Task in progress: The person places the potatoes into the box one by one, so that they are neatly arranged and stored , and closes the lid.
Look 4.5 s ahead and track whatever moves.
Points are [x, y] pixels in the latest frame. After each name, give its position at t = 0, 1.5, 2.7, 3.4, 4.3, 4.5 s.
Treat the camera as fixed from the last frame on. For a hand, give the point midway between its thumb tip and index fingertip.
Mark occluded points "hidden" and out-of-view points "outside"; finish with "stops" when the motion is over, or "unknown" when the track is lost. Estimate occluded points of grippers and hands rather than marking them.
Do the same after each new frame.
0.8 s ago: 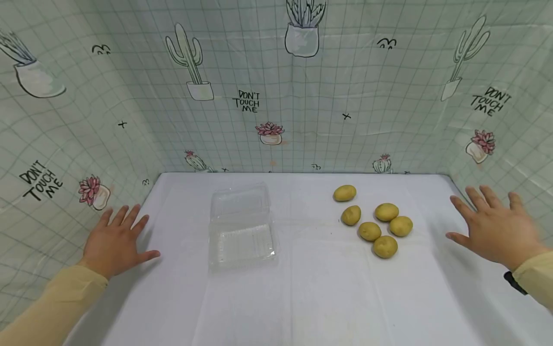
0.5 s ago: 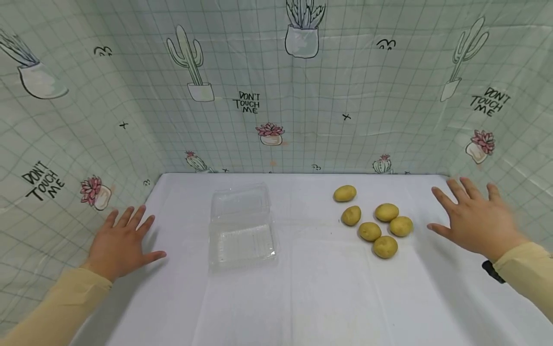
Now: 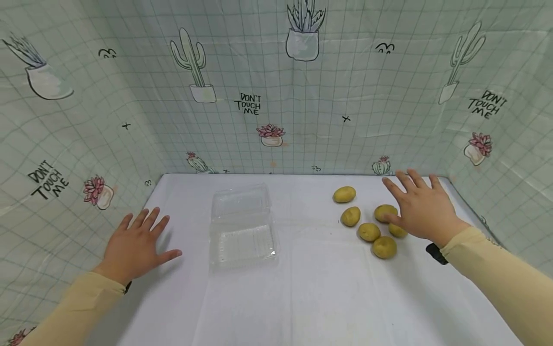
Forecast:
clear plastic clamshell box: [243, 227] [243, 227] [243, 227] [250, 227] [298, 231] [303, 231]
left hand: [178, 234] [219, 239] [223, 241] [233, 241] [282, 243] [287, 245]
right hand: [385, 198] [288, 219] [268, 232] [278, 233] [329, 240] [335, 241]

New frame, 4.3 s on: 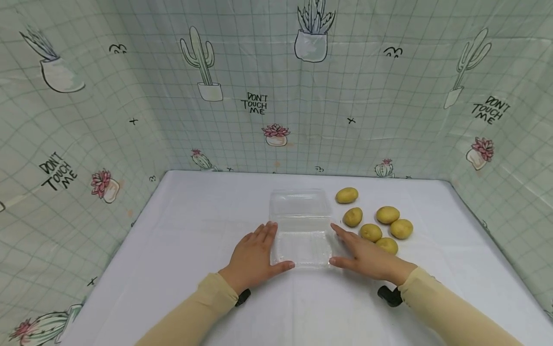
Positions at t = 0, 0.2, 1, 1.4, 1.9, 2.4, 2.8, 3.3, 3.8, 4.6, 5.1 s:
yellow potato: [386, 247] [386, 247] [386, 247] [386, 247] [386, 247] [386, 247] [386, 247] [385, 249] [385, 248] [386, 249] [380, 232]
right hand: [332, 240] [338, 241] [343, 244] [343, 244] [343, 244] [367, 236] [386, 242] [383, 244] [382, 245] [383, 246] [376, 231]

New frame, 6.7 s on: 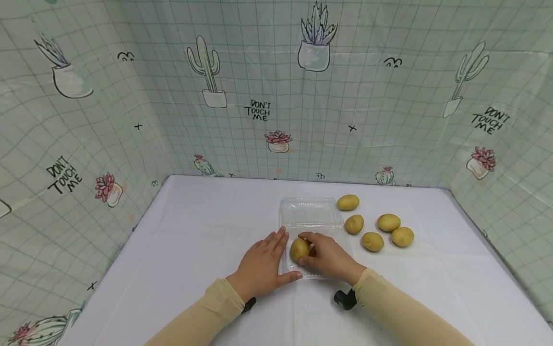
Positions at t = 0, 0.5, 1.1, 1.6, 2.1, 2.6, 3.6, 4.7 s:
right hand: [301, 248] [301, 247] [299, 245] [298, 245] [299, 245] [298, 244] [331, 234] [377, 243]

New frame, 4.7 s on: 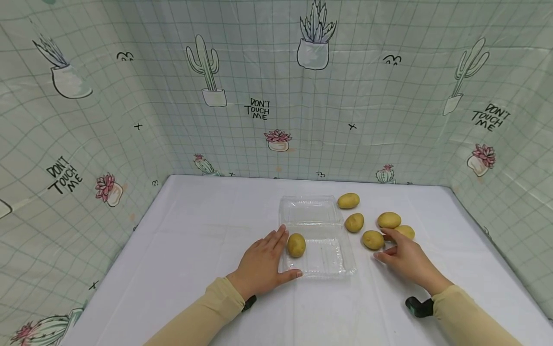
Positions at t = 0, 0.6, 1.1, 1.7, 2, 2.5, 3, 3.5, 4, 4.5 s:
yellow potato: [372, 240] [373, 240] [372, 240] [372, 241] [372, 241] [372, 240] [372, 240] [372, 239] [357, 225] [334, 233]
right hand: [377, 241] [374, 239] [372, 238] [372, 238] [372, 238] [371, 238] [371, 239] [371, 237] [357, 225] [333, 232]

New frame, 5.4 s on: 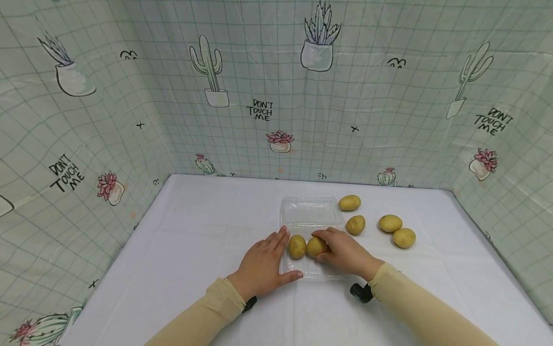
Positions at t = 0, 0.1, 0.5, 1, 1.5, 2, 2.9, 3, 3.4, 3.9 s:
right hand: [317, 245] [316, 245] [317, 246] [317, 246] [318, 245] [319, 245] [335, 238] [341, 236] [377, 236] [402, 240]

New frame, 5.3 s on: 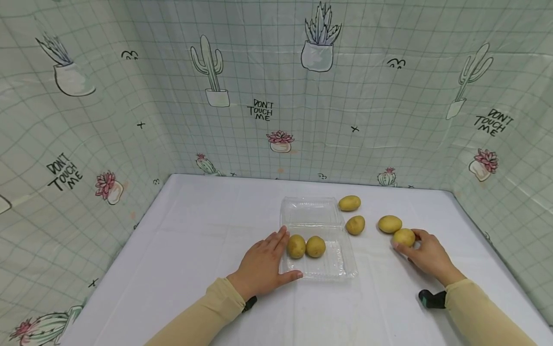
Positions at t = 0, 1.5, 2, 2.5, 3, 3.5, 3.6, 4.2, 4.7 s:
yellow potato: [404, 238] [405, 239] [405, 239] [404, 240] [404, 239] [407, 241] [407, 241] [402, 239] [384, 234]
right hand: [404, 237] [405, 236] [403, 237] [401, 238] [401, 238] [402, 240] [403, 239] [397, 237] [379, 232]

